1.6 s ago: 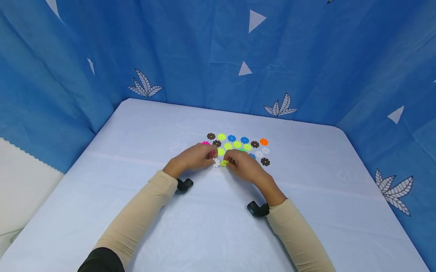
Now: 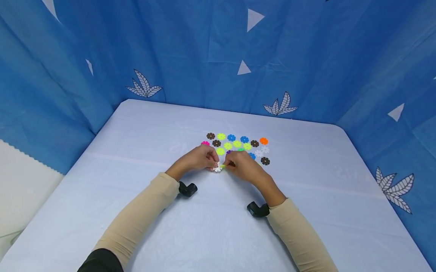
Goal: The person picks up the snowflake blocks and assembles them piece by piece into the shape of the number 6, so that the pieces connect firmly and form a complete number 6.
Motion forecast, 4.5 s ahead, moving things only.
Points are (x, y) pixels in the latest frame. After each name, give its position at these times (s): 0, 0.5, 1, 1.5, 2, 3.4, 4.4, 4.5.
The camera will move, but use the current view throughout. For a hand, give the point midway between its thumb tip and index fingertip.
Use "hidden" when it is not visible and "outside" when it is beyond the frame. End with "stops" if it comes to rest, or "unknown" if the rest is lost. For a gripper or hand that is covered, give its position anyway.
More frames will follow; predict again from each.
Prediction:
neon yellow snowflake block: (235, 166) (235, 166) (235, 164) (232, 164) (229, 165) (225, 159) stops
right hand: (224, 168) (235, 163) (235, 166) (233, 162) (230, 164) (237, 161) stops

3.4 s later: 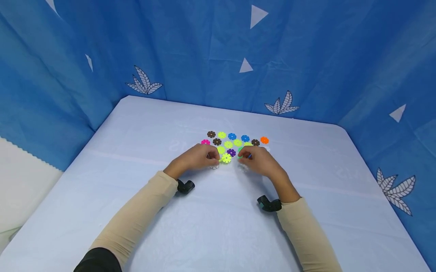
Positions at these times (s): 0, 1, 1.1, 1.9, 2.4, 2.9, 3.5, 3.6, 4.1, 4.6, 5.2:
white snowflake block: (243, 165) (238, 161) (237, 160) (234, 158) (233, 157) stops

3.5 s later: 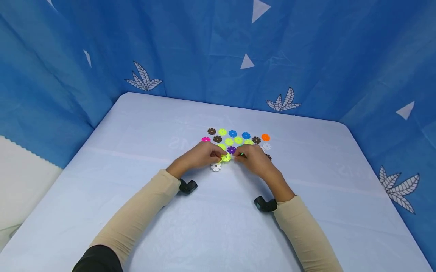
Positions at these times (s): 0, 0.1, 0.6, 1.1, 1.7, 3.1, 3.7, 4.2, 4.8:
white snowflake block: (216, 167) (217, 167) (216, 168) (217, 168) (219, 171) (218, 175) (219, 179) stops
neon yellow snowflake block: (221, 162) (221, 162) (221, 162) (221, 162) (221, 165) (220, 168) (220, 172) stops
neon yellow snowflake block: (226, 158) (227, 158) (226, 158) (225, 157) (224, 159) (224, 162) (222, 167) stops
white snowflake block: (232, 156) (233, 156) (232, 156) (231, 154) (231, 156) (229, 159) (228, 161) stops
green snowflake block: hidden hidden hidden (243, 156) (244, 156) (239, 159) (236, 160) (234, 161) (233, 162)
right hand: (234, 160) (234, 160) (233, 159) (243, 156) (243, 159) (240, 156) (237, 157) (236, 158) (234, 160)

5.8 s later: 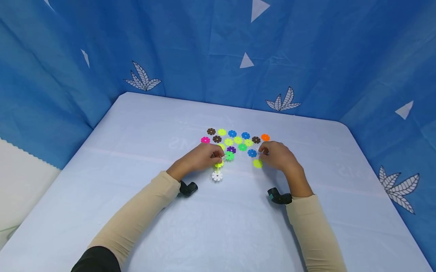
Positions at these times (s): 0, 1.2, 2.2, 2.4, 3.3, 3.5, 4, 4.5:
neon yellow snowflake block: (258, 163) (239, 159) (236, 158) stops
brown snowflake block: (268, 157) (268, 157) (268, 157) (268, 157) (268, 157) (268, 157) (268, 157) (252, 159)
right hand: (258, 157) (240, 159) (237, 160) (237, 160) (235, 161) (237, 159) (268, 159) (254, 158)

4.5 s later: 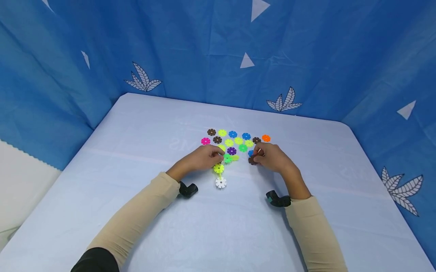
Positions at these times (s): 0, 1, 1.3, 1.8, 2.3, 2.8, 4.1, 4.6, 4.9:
green snowflake block: (228, 159) (226, 161) (225, 161) (226, 162) (225, 160) (223, 158) (220, 163) stops
neon yellow snowflake block: (235, 158) (232, 159) (232, 160) (233, 160) (232, 158) (230, 156) (226, 158) stops
brown snowflake block: (253, 160) (239, 159) (238, 160) (238, 160) (237, 159) (235, 156) (231, 156) stops
blue snowflake block: (251, 153) (251, 153) (251, 153) (251, 153) (251, 153) (252, 156) (238, 157) stops
right hand: (255, 159) (241, 158) (240, 159) (239, 160) (248, 153) (252, 156) (239, 161) stops

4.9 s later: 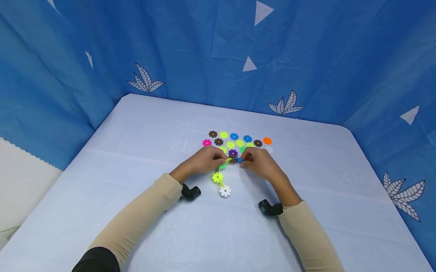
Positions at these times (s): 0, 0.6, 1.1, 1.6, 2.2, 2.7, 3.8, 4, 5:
white snowflake block: (225, 191) (225, 192) (226, 194) (235, 196) (235, 195) (234, 196) (232, 199) (233, 199) (236, 194)
neon yellow snowflake block: (221, 184) (222, 185) (223, 187) (229, 190) (229, 190) (228, 192) (226, 193) (227, 194) (229, 190)
neon yellow snowflake block: (217, 178) (218, 178) (219, 179) (224, 184) (223, 185) (221, 187) (220, 188) (220, 187) (222, 185)
white snowflake block: (220, 171) (220, 171) (221, 173) (224, 177) (222, 178) stops
white snowflake block: hidden (262, 153) (252, 164) (248, 161) (244, 162) (240, 163) (241, 164) (241, 163) (239, 159)
white snowflake block: (269, 150) (269, 150) (269, 150) (269, 150) (269, 150) (269, 150) (269, 150) (269, 150) (249, 160)
right hand: (242, 163) (262, 156) (255, 163) (251, 160) (248, 161) (244, 164) (262, 151) (271, 151) (252, 162)

